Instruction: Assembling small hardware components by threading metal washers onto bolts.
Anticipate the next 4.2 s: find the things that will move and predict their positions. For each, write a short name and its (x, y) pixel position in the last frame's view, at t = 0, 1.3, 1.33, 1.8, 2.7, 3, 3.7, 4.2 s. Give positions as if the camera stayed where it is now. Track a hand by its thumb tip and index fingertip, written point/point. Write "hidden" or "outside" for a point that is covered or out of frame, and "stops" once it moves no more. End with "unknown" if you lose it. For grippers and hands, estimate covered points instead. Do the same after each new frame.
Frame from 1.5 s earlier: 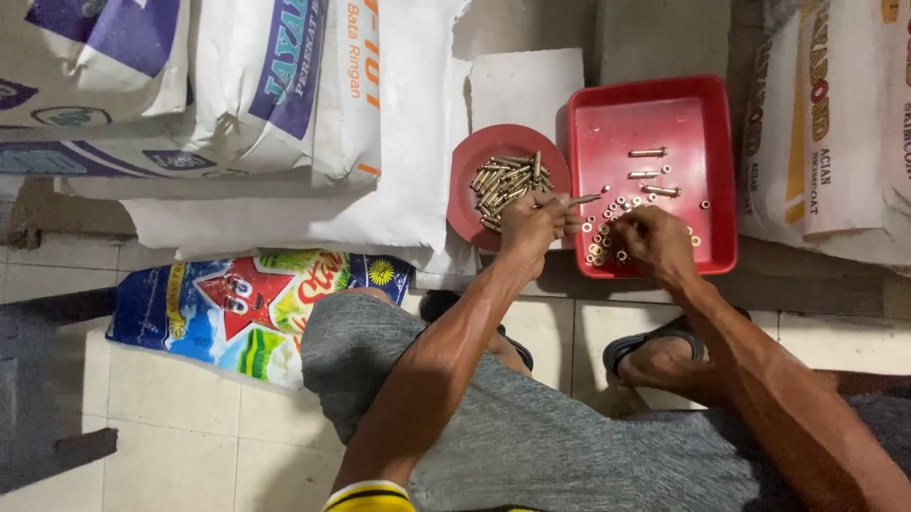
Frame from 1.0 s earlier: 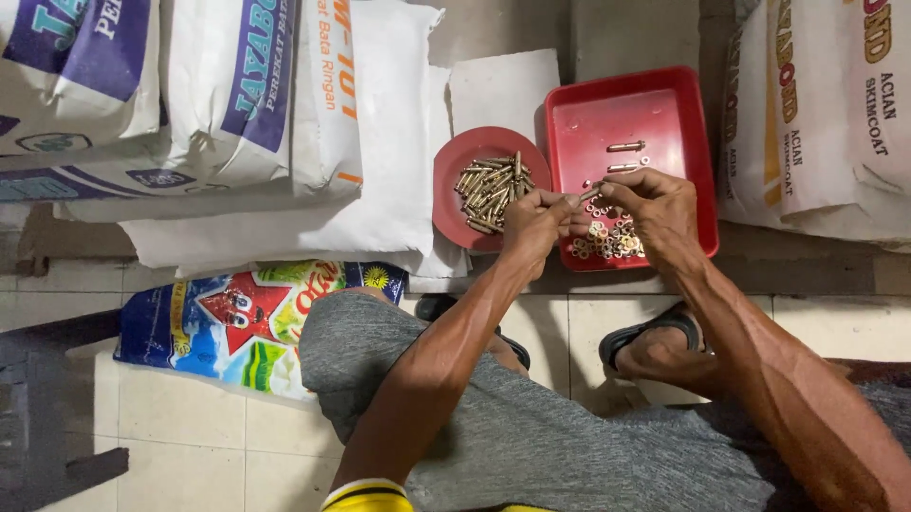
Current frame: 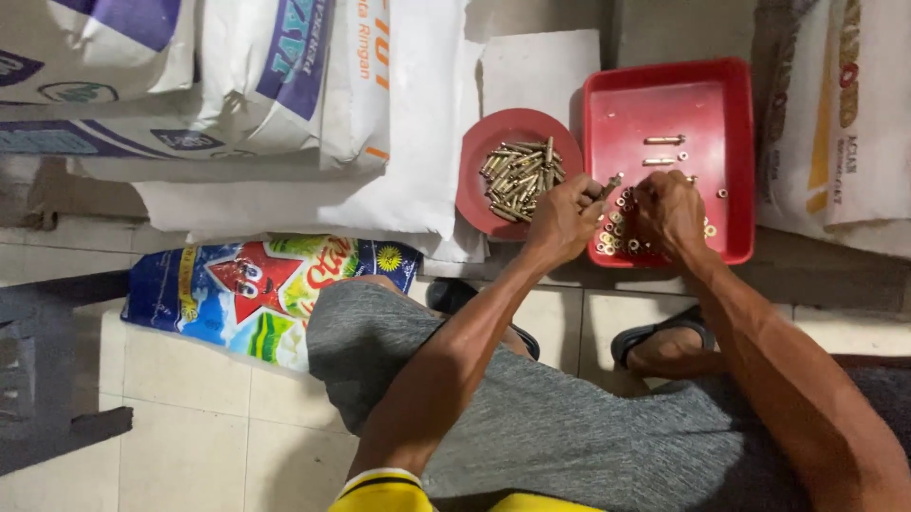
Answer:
brass anchor bolt: (608, 189) (636, 208) (635, 208) (638, 196) (624, 204) (670, 177) (695, 105) (695, 105)
left hand: (606, 204)/(604, 193) (621, 229)/(628, 221) (620, 228)/(627, 220) (622, 215)/(629, 207) (619, 223)/(620, 216) (591, 160)/(583, 139) (497, 110)/(505, 105) (557, 156)/(550, 149)
right hand: (641, 195)/(643, 190) (650, 211)/(653, 195) (650, 209)/(654, 199) (675, 176)/(669, 199) (633, 206)/(626, 199) (685, 163)/(678, 165) (551, 168)/(558, 174) (581, 169)/(573, 163)

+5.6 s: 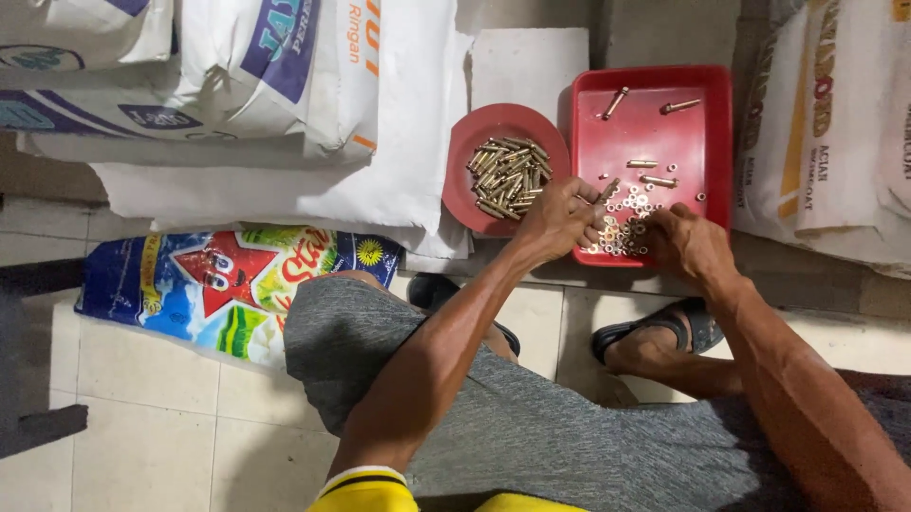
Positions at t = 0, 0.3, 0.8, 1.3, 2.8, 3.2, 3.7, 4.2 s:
brass anchor bolt: (606, 192) (613, 197) (629, 206) (627, 194) (633, 207) (636, 195) (622, 197) (653, 174)
left hand: (603, 208)/(601, 200) (609, 215)/(606, 207) (618, 218)/(618, 207) (619, 211)/(618, 200) (611, 226)/(616, 218) (612, 215)/(615, 209) (605, 228)/(610, 210) (530, 102)/(519, 85)
right hand: (652, 237)/(647, 221) (650, 231)/(655, 222) (640, 201)/(648, 191) (654, 191)/(660, 178) (647, 203)/(650, 206) (660, 175)/(648, 207) (637, 193)/(634, 194) (667, 144)/(673, 144)

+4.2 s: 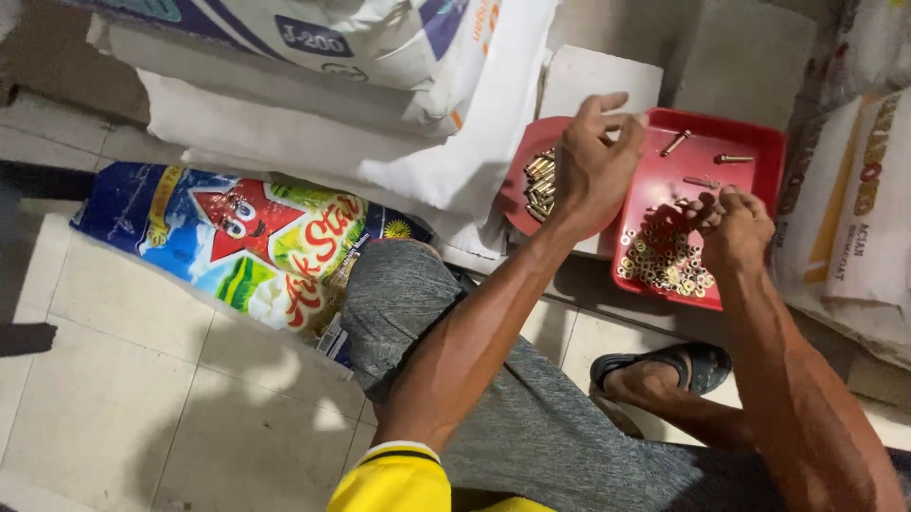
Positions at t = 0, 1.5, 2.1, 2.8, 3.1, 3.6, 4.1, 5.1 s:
brass anchor bolt: (707, 213) (708, 154) stops
brass anchor bolt: hidden (648, 196) (654, 228) (662, 235) (653, 229) (663, 211) (657, 214) (673, 232)
left hand: (644, 115)/(625, 98) (664, 204)/(658, 200) (662, 241)/(655, 231) (669, 248)/(672, 237) (660, 239)/(666, 234) (673, 228)/(674, 214) (668, 228)/(665, 219) (666, 242)/(675, 235)
right hand: (725, 188)/(730, 190) (667, 254)/(664, 244) (694, 223)/(702, 218) (693, 236)/(700, 219) (703, 228)/(703, 218) (702, 262)/(697, 254) (680, 256)/(684, 249) (708, 236)/(708, 221)

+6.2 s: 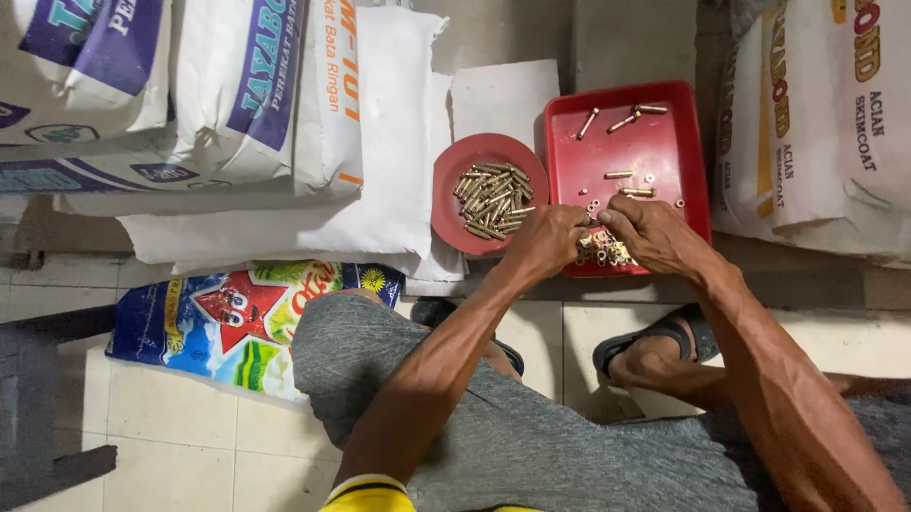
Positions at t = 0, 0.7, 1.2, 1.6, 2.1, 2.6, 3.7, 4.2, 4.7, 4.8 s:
brass anchor bolt: (592, 222) (597, 219) (603, 210) (633, 121) stops
brass anchor bolt: hidden hidden hidden hidden hidden (535, 180) (551, 198) (581, 207) (586, 212) (578, 211)
left hand: (582, 234)/(587, 234) (582, 235)/(587, 236) (571, 225)/(569, 196) (467, 162)/(465, 150) (492, 166)/(490, 153) (496, 165)/(496, 153) (557, 205)/(547, 200) (573, 220)/(574, 209) (584, 225)/(587, 196) (582, 222)/(590, 195)
right hand: (605, 215)/(617, 231) (609, 210)/(618, 229) (602, 211)/(606, 209) (552, 175)/(546, 163) (509, 187)/(519, 193) (541, 170)/(546, 166) (585, 235)/(581, 225) (595, 186)/(592, 183) (594, 213)/(602, 188) (591, 199)/(601, 178)

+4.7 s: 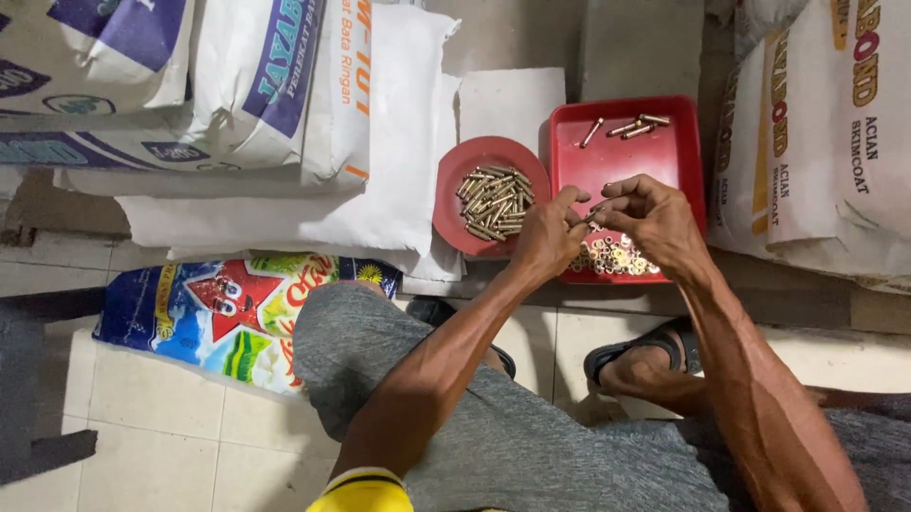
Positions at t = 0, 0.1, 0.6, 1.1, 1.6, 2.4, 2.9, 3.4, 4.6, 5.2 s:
brass anchor bolt: (588, 218) (580, 217) (570, 207) (587, 211) (590, 221) (601, 219) (586, 218) (616, 146) stops
left hand: (586, 230)/(589, 201) (584, 226)/(593, 201) (560, 222)/(570, 198) (587, 227)/(598, 205) (585, 232)/(589, 233) (579, 222)/(589, 224) (558, 225)/(576, 204) (455, 143)/(455, 133) (597, 225)/(591, 214) (585, 230)/(584, 218)
right hand: (597, 218)/(605, 194) (594, 204)/(605, 184) (599, 235)/(601, 231) (606, 206)/(603, 192) (606, 221)/(605, 210) (598, 205)/(637, 245) (578, 216)/(577, 226) (537, 180)/(527, 170) (604, 234)/(606, 221) (626, 244)/(623, 240)

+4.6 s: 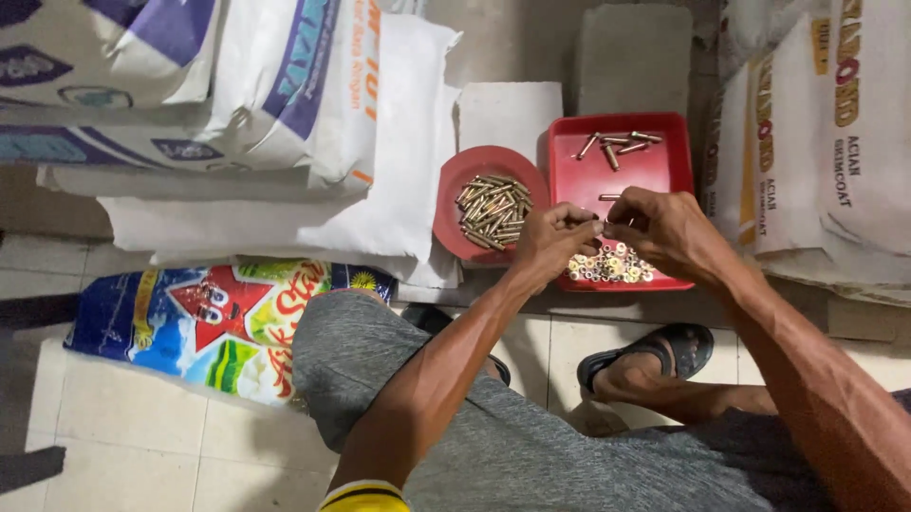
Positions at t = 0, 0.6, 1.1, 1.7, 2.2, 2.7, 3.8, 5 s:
brass anchor bolt: (595, 225) (587, 222) (588, 227) (597, 236) (586, 226) (602, 224) (599, 226) (609, 197)
left hand: (601, 227)/(594, 217) (585, 234)/(582, 223) (585, 241)/(580, 232) (593, 252)/(596, 234) (584, 243)/(586, 230) (586, 243)/(593, 229) (587, 243)/(591, 234) (487, 160)/(491, 157)
right hand: (607, 236)/(608, 224) (622, 249)/(619, 245) (616, 235)/(614, 229) (607, 240)/(613, 220) (621, 243)/(621, 237) (612, 218)/(617, 198) (630, 200)/(614, 232) (630, 174)/(629, 188)

